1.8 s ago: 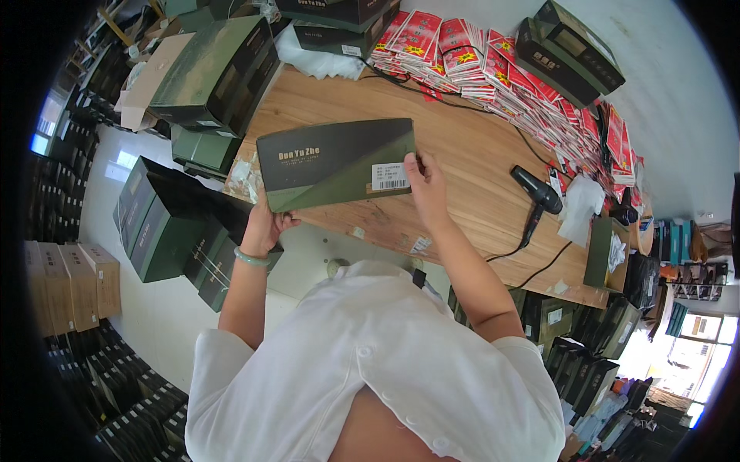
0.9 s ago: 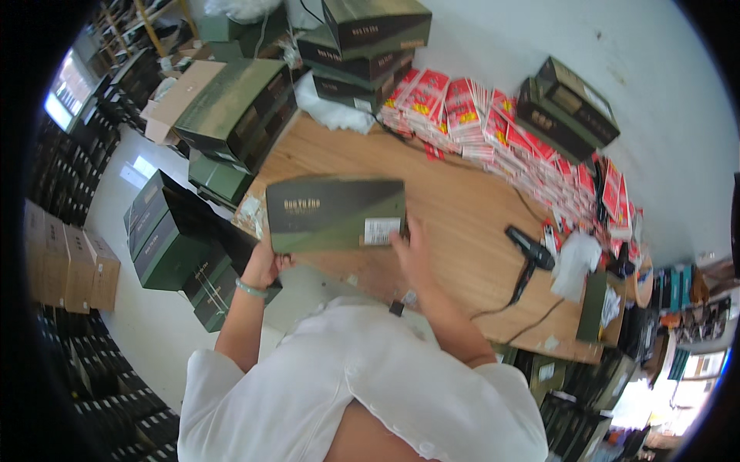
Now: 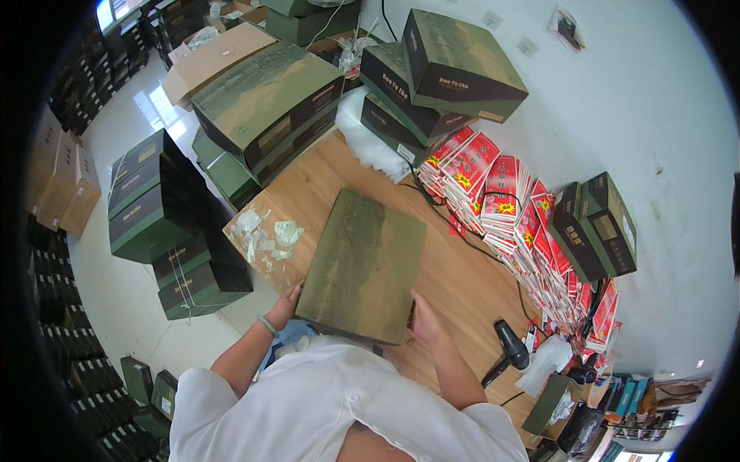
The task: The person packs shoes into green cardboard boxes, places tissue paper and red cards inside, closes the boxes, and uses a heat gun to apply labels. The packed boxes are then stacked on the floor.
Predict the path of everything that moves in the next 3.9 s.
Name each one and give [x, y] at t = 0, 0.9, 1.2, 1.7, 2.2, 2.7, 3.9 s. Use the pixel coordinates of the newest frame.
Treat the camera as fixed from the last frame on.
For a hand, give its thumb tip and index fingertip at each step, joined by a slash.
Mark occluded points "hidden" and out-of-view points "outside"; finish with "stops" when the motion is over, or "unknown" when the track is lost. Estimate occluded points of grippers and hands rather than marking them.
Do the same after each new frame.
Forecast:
green shoe box: [362, 267] [356, 241] [362, 240] [363, 246] [363, 250] [363, 254] [372, 195]
green shoe box: [462, 65] [461, 66] [459, 68] [499, 148] [525, 312] [512, 300] [512, 300]
green shoe box: [405, 98] [400, 93] [396, 101] [431, 181] [461, 321] [446, 317] [446, 317]
left hand: [300, 291]/[306, 282] [320, 229]/[320, 227] [327, 248]/[319, 230] [334, 222]/[328, 204] [323, 243]/[311, 223] [312, 246]/[310, 239] [324, 187]/[331, 200]
right hand: [413, 289]/[399, 294] [457, 124]/[459, 125] [460, 127]/[463, 130] [487, 246]/[501, 240] [466, 382]/[481, 389] [396, 369]/[397, 368] [467, 267]/[439, 260]

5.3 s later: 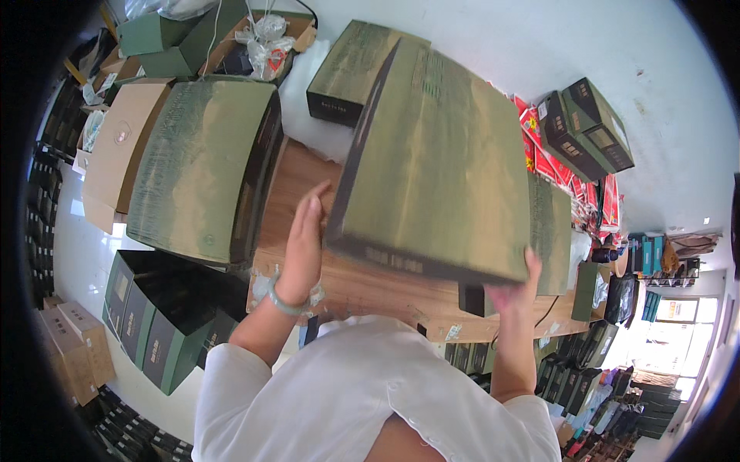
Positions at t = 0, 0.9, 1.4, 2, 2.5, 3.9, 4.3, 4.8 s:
green shoe box: [437, 167] [385, 40] stops
green shoe box: [550, 237] [550, 237] [525, 232] [509, 220] [422, 232] [353, 244] stops
green shoe box: [476, 300] [476, 300] [498, 279] [485, 285] [408, 308] [476, 260] [474, 262] [476, 255]
left hand: [316, 200]/[323, 181] [310, 260]/[314, 251] [445, 293]/[437, 285] [498, 265]/[470, 248] [390, 298]/[365, 269] [432, 297]/[426, 288] [448, 318]/[440, 313] [399, 239]/[396, 238]
right hand: [532, 251]/[500, 230] [434, 155]/[446, 149] [564, 281]/[553, 278] [531, 271]/[518, 262] [470, 286]/[450, 277] [508, 304]/[520, 293] [530, 283]/[537, 281] [487, 290]/[478, 288]

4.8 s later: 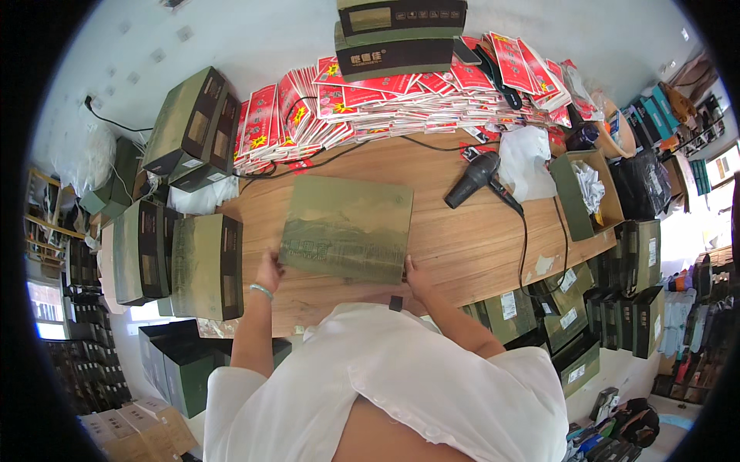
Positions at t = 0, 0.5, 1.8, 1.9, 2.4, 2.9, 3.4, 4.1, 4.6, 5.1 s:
green shoe box: [347, 229] [340, 253] [303, 253] [297, 252] stops
worn green shoe box with shipping label: [576, 370] [576, 370] [576, 370] [576, 370] [576, 370] [576, 370] [528, 376] [527, 385] [538, 387] [509, 400]
left hand: [265, 248]/[276, 247] [275, 269]/[288, 271] [263, 302]/[258, 285] [260, 302]/[254, 286] [239, 289]/[223, 278] [391, 310]/[398, 290] [386, 336]/[388, 322] [408, 315]/[406, 308] [427, 316]/[426, 308] [418, 339]/[422, 331]
right hand: [407, 257]/[407, 258] [410, 271]/[400, 274] [313, 232]/[331, 214] [314, 237]/[330, 220] [455, 333]/[461, 331] [498, 377]/[490, 372] [488, 378]/[491, 362] [485, 388]/[483, 380] [510, 391]/[503, 387] [517, 407]/[520, 407]

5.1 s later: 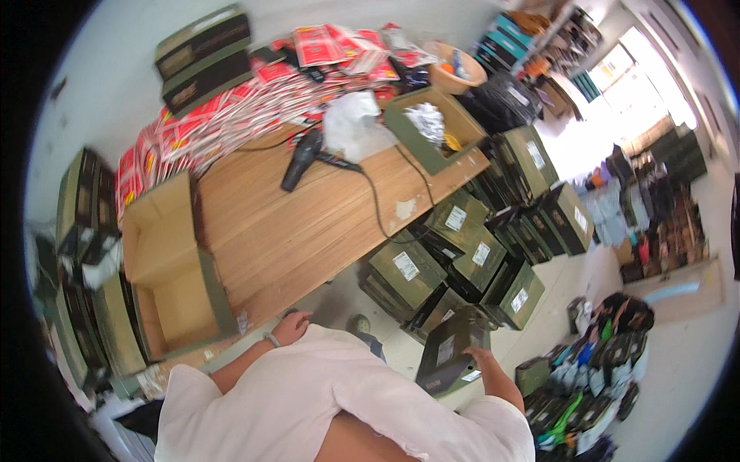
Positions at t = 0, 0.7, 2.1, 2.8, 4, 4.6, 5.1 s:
worn green shoe box with shipping label: [453, 350] [308, 256] [268, 235] [253, 200] [261, 202] [256, 191] [256, 191]
black heat gun: [305, 157] [305, 157] [309, 132] [316, 131] stops
pair of black shoes: hidden hidden hidden [260, 212] [260, 169] [259, 182] [263, 205]
white patterned tissue paper: hidden hidden hidden hidden [281, 251] [272, 238] [160, 308]
left hand: [306, 323]/[308, 315] [250, 279]/[260, 272] [241, 293]/[240, 298] [178, 246]/[190, 235] [268, 266]/[265, 266] [240, 249]/[244, 239] [113, 384]/[106, 378]
right hand: [461, 353]/[467, 352] [362, 299]/[367, 264] [314, 165]/[320, 156] [313, 137]/[303, 149] [291, 180]/[290, 176] [289, 185]/[288, 181] [296, 231]/[283, 211]

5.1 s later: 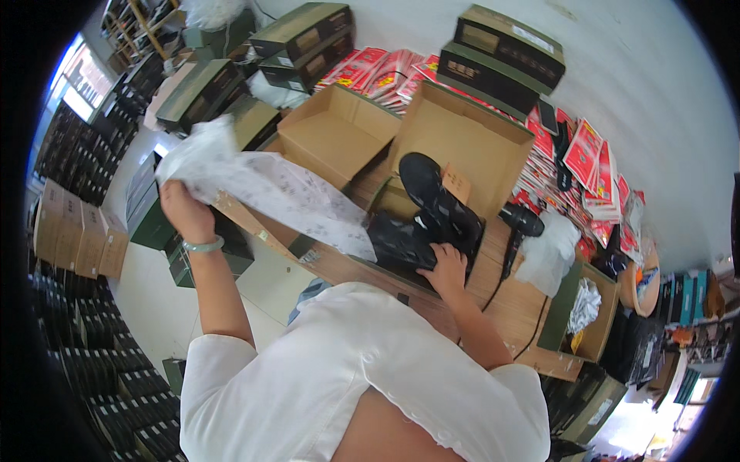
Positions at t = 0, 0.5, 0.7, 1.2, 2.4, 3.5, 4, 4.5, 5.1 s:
white patterned tissue paper: [272, 191] [234, 210] [255, 180] [296, 163] [324, 145] [299, 165] [272, 87] [304, 115] [318, 161]
left hand: [172, 175]/[174, 164] [141, 181]/[144, 170] [169, 171]/[173, 165] [226, 191]/[234, 194] [276, 210]/[276, 200] [258, 177]/[269, 165] [246, 86]/[256, 58] [278, 97]/[288, 87] [272, 176]/[282, 164]
right hand: [423, 270]/[434, 248] [330, 257]/[333, 230] [369, 215]/[364, 200] [399, 118]/[412, 113] [306, 204]/[319, 200] [328, 212]/[353, 197] [332, 111]/[329, 84] [355, 110]/[362, 106] [328, 212]/[336, 198]

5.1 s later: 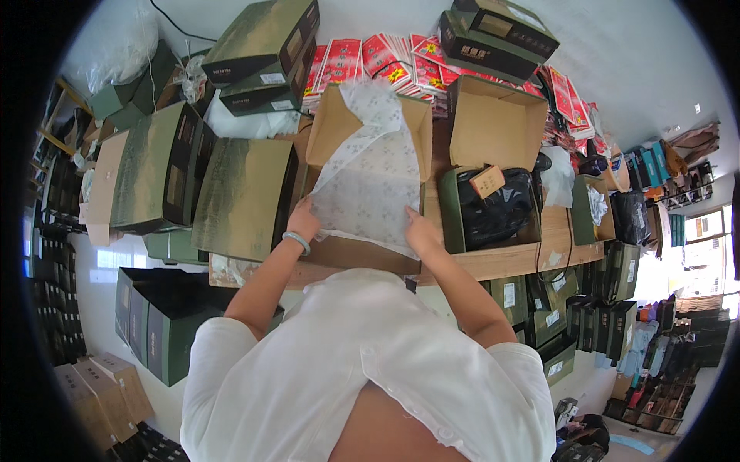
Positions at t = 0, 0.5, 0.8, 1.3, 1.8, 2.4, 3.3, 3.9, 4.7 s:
white patterned tissue paper: [370, 179] [372, 187] [374, 190] [372, 195] [374, 188] [363, 184] [363, 193] stops
left hand: [314, 218]/[312, 200] [321, 247]/[319, 213] [310, 242]/[316, 220] [327, 262]/[344, 237] [334, 247]/[339, 221] [339, 240]/[343, 220] [314, 163]/[309, 165] [322, 262]/[333, 227] [315, 250]/[327, 229]
right hand: [415, 225]/[409, 208] [399, 239]/[398, 215] [393, 251]/[392, 223] [379, 270]/[376, 234] [369, 189]/[372, 193] [324, 164]/[326, 158] [409, 191]/[406, 176] [383, 267]/[381, 227] [380, 275]/[378, 230]

